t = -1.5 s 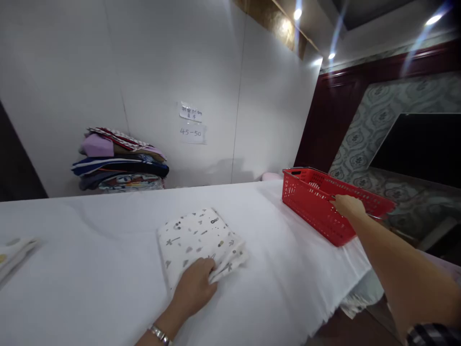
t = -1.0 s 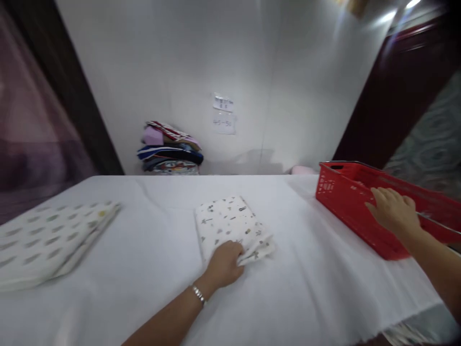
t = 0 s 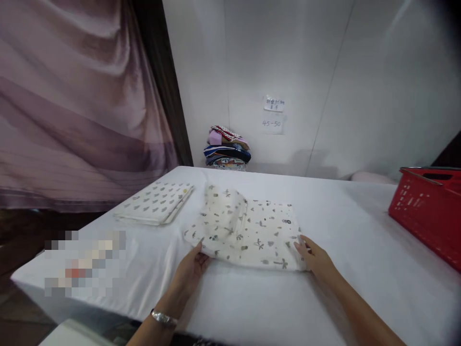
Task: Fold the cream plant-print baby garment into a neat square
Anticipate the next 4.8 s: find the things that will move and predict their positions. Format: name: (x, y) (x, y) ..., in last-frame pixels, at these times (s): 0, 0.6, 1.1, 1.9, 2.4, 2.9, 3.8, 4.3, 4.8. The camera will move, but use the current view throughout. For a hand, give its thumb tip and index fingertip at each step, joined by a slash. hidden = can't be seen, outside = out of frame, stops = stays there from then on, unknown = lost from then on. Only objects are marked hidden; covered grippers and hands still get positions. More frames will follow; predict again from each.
cream plant-print baby garment: (249, 231) (272, 248) (264, 251) (270, 244) (273, 250) (275, 166) (258, 218) (254, 218) (255, 213)
left hand: (203, 244)/(205, 241) (228, 270)/(230, 281) (233, 212)/(235, 207) (216, 252)/(222, 251) (207, 270)/(218, 269) (237, 114)/(236, 116) (198, 230)/(207, 225) (281, 299)/(278, 278) (276, 267)/(270, 277)
right hand: (298, 246)/(299, 237) (347, 263)/(343, 254) (288, 212)/(284, 207) (329, 268)/(319, 265) (352, 286)/(332, 275) (349, 115)/(345, 123) (276, 278)/(276, 286) (305, 228)/(308, 232) (308, 230)/(310, 233)

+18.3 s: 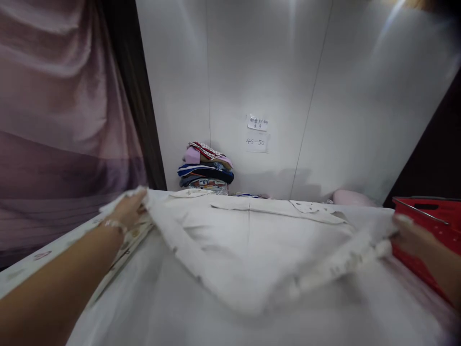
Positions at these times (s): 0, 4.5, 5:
cream plant-print baby garment: hidden (246, 314) (241, 294)

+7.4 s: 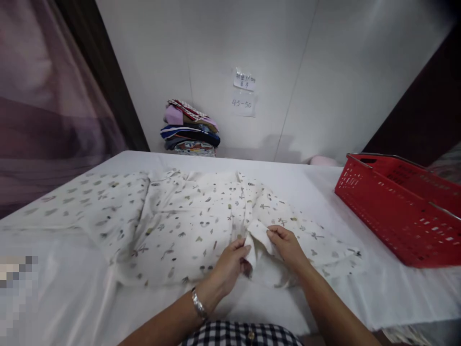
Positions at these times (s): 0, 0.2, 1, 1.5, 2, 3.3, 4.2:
left hand: (254, 246)/(255, 245) (252, 248)/(252, 244) (253, 257)/(254, 251) (251, 263)/(252, 250) (250, 265)/(250, 252) (253, 275)/(253, 267) (256, 264)/(264, 261)
right hand: (269, 231)/(265, 234) (265, 239)/(259, 238) (263, 264)/(259, 248) (256, 267)/(250, 250) (251, 275)/(247, 251) (260, 271)/(256, 273) (267, 268)/(261, 264)

